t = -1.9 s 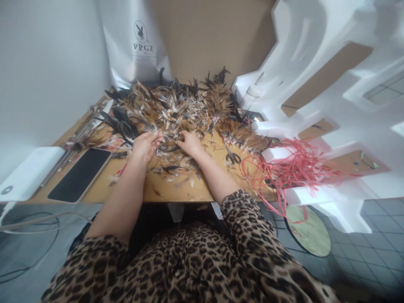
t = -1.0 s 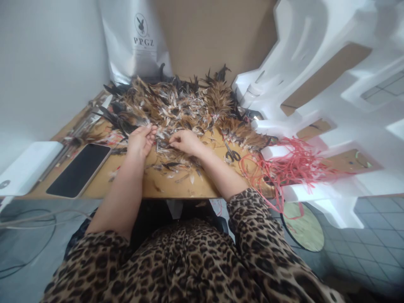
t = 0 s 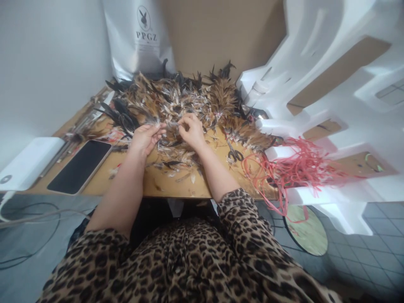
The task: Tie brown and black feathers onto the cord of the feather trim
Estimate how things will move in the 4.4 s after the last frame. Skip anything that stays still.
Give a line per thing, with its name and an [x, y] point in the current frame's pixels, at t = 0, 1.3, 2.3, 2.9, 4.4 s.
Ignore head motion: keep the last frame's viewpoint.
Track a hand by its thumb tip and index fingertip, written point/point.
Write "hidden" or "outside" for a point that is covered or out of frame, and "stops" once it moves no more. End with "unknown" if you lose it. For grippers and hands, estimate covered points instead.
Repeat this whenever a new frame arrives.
bunch of brown and black feathers: [148, 112] [163, 116] [152, 112] [152, 112] [169, 118]
brown feather with grey base: hidden hidden [167, 136] [168, 135] [171, 124]
left hand: [161, 125]/[160, 127] [168, 128]/[167, 130] [159, 124]/[158, 128] [160, 124]/[160, 128] [173, 134]/[174, 137]
right hand: [181, 127]/[178, 125] [168, 126]/[171, 128] [173, 130]/[174, 133] [173, 139]/[173, 142] [170, 129]/[173, 130]

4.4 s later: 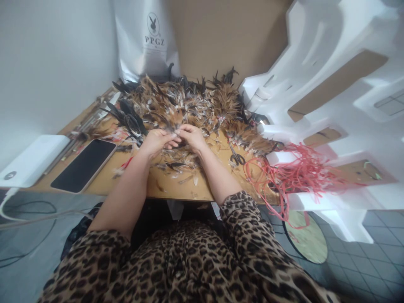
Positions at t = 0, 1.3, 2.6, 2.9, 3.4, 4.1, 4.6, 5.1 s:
bunch of brown and black feathers: [175, 120] [179, 123] [148, 109] [149, 109] [153, 111] [163, 116] [171, 118] [175, 118]
brown feather with white fluffy base: hidden hidden [166, 133] [166, 134] [174, 123] [169, 126] hidden hidden
left hand: [178, 136]/[178, 138] [179, 137]/[178, 140] [156, 120]/[157, 122] [157, 120]/[157, 122] [159, 123]/[160, 124] [168, 127]/[166, 131] [173, 130]/[172, 132] [175, 132]/[175, 135]
right hand: [176, 131]/[178, 132] [174, 132]/[175, 132] [174, 137]/[173, 138] [169, 138]/[170, 137] [179, 126]/[179, 127] [171, 132]/[172, 133] [175, 126]/[177, 129] [174, 128]/[177, 131]

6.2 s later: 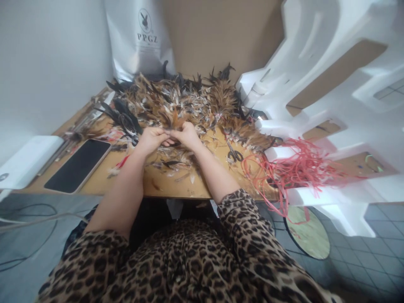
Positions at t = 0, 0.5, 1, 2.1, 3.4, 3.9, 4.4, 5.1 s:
bunch of brown and black feathers: [175, 120] [174, 120] [123, 98] hidden [158, 114] [156, 114] [161, 115] [164, 115]
short red tie string: hidden hidden hidden [131, 137] [173, 133] [170, 132] [170, 130] [171, 129]
left hand: [174, 137]/[172, 138] [172, 137]/[171, 138] [136, 113]/[139, 113] unknown
right hand: [166, 132]/[168, 130] [168, 128]/[170, 131] [155, 142]/[155, 142] [135, 146]/[134, 148] [173, 127]/[173, 128] [169, 135]/[172, 135] [171, 130]/[172, 132] [175, 129]/[176, 131]

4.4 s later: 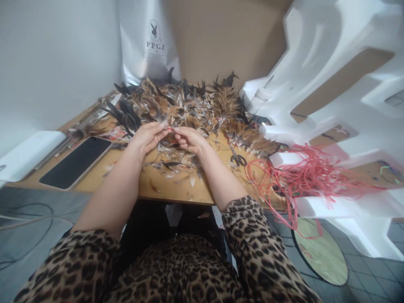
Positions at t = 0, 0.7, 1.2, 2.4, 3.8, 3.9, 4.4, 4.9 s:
bunch of brown and black feathers: [163, 114] [167, 115] [177, 121] [192, 147] [185, 123] [184, 122] [180, 121] [183, 138]
left hand: [167, 125]/[165, 127] [166, 127]/[169, 127] [174, 132]/[173, 133] [185, 149]/[182, 153] [179, 133]/[177, 138] [176, 131]/[175, 135] [172, 134]/[173, 137] [179, 139]/[178, 144]
right hand: [173, 130]/[174, 132] [177, 129]/[178, 131] [176, 131]/[177, 134] [181, 139]/[182, 140] [181, 130]/[183, 133] [178, 131]/[182, 135] [173, 132]/[173, 137] [177, 132]/[176, 136]

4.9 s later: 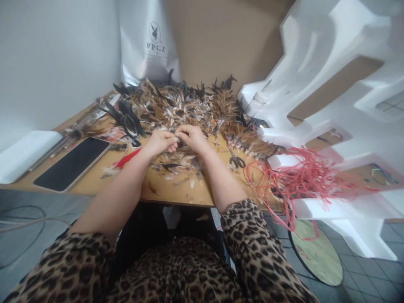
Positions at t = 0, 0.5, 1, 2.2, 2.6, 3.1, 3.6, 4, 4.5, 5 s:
bunch of brown and black feathers: [183, 140] [189, 133] [179, 122] [182, 124] [180, 122] [181, 121] [179, 121] [179, 121] [178, 125] [178, 127]
left hand: [179, 140]/[177, 145] [181, 142]/[179, 145] [174, 132]/[174, 134] [178, 139]/[176, 140] [174, 129]/[174, 129] [169, 126]/[170, 130] [175, 130]/[175, 130] [177, 132]/[176, 130] [178, 134]/[176, 134] [177, 138]/[177, 136]
right hand: [177, 134]/[176, 137] [183, 135]/[185, 139] [174, 129]/[178, 133] [178, 129]/[180, 131] [175, 129]/[179, 133] [180, 126]/[183, 129] [176, 127]/[180, 131] [175, 129]/[179, 133] [178, 133]/[179, 136] [174, 132]/[177, 136]

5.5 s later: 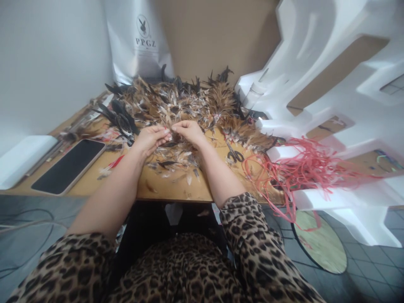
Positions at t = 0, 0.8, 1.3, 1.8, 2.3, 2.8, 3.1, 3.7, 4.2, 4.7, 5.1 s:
bunch of brown and black feathers: [176, 129] [176, 132] [174, 134] [172, 133] [172, 132] [172, 132] [173, 130] [173, 128] [173, 124] [171, 116] [172, 116]
right hand: [172, 128]/[172, 129] [172, 133]/[171, 134] [172, 134]/[172, 135] [173, 134]/[170, 135] [173, 137]/[171, 139] [172, 136]/[172, 138] [176, 134]/[176, 135] [179, 130]/[177, 131] [176, 125]/[175, 123] [169, 122]/[172, 126] [170, 126]/[174, 129]

